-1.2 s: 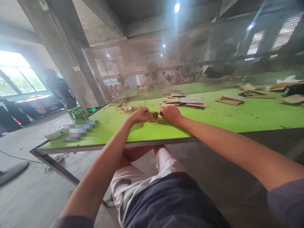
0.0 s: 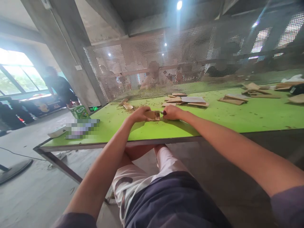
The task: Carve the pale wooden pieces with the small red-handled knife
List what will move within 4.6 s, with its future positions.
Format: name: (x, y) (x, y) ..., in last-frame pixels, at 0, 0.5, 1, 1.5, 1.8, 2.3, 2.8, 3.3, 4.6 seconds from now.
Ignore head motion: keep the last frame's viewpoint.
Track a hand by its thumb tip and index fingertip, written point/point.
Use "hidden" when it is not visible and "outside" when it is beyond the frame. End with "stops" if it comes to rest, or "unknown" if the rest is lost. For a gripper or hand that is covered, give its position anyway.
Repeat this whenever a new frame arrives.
left hand: (151, 120)/(151, 115) (151, 119)/(150, 115) (149, 119)/(149, 115) (151, 119)/(150, 115) (150, 120)/(150, 114) (151, 117)/(149, 116) (148, 116)/(148, 118) (149, 118)/(148, 117) (152, 107)/(149, 110)
right hand: (164, 117)/(166, 117) (164, 112)/(165, 112) (164, 115)/(165, 116) (163, 116)/(164, 117) (163, 117)/(164, 117) (163, 117)/(164, 117) (163, 117)/(164, 116) (165, 112)/(165, 113) (169, 114)/(172, 115)

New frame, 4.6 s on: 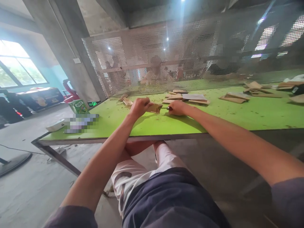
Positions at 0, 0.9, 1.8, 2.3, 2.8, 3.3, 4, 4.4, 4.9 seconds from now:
small red-handled knife: (169, 108) (169, 100) (192, 81) (191, 82) (189, 82) (170, 97) (165, 104) (161, 110) (160, 110)
pale flat wooden piece: (153, 108) (156, 104) (178, 90) (178, 89) (177, 91) (161, 106) (149, 107) stops
left hand: (153, 103)/(149, 107) (149, 98)/(148, 105) (146, 131)/(152, 123) (161, 106)/(159, 102) unknown
right hand: (169, 111)/(172, 112) (162, 107)/(163, 104) (184, 81)/(182, 89) (184, 81)/(182, 89) (183, 83)/(181, 90) (163, 99)/(167, 104) (164, 108)/(167, 109) (160, 111)/(162, 112) (160, 114)/(161, 113)

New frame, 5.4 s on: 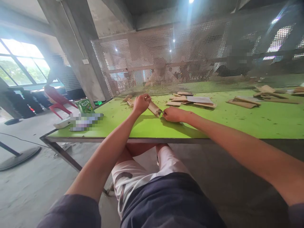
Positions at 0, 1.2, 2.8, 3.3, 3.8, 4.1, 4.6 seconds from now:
small red-handled knife: (164, 113) (167, 111) (165, 110) (166, 109) (166, 108) (170, 106) (170, 104)
right hand: (164, 116)/(166, 118) (164, 114)/(168, 115) (161, 113)/(167, 116) (161, 113)/(167, 115) (163, 111)/(167, 113) (169, 111)/(171, 110) (170, 108)/(172, 110)

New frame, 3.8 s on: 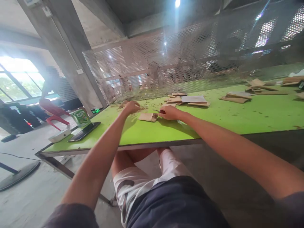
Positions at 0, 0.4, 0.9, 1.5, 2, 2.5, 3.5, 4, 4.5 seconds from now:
pale flat wooden piece: (148, 117) (149, 118) (152, 112) (152, 108) (152, 114) stops
left hand: (140, 109)/(140, 109) (149, 118)/(148, 117) (152, 106)/(151, 108) (149, 108)/(152, 108) (149, 114)/(153, 114) (146, 114)/(152, 112) (149, 113)/(150, 112) (150, 115)/(151, 116) (149, 115)/(149, 117)
right hand: (159, 115)/(163, 116) (165, 114)/(166, 113) (166, 111)/(167, 112) (165, 112)/(167, 114) (161, 116)/(164, 113) (160, 115)/(162, 114) (160, 117)/(161, 117) stops

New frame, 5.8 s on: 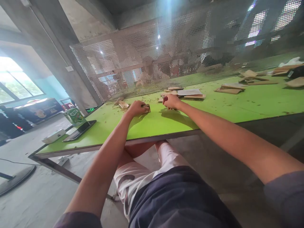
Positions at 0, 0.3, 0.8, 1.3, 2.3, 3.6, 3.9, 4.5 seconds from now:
small red-handled knife: (165, 99) (166, 96) (169, 95) (163, 99) (154, 109) stops
left hand: (149, 108)/(144, 111) (148, 109)/(144, 111) (147, 107)/(145, 108) (146, 108)/(148, 107) (144, 109)/(146, 108) (141, 112)/(141, 113) stops
right hand: (164, 105)/(164, 105) (165, 103)/(164, 103) (164, 101)/(164, 101) (160, 103)/(161, 98) (155, 111)/(155, 110) stops

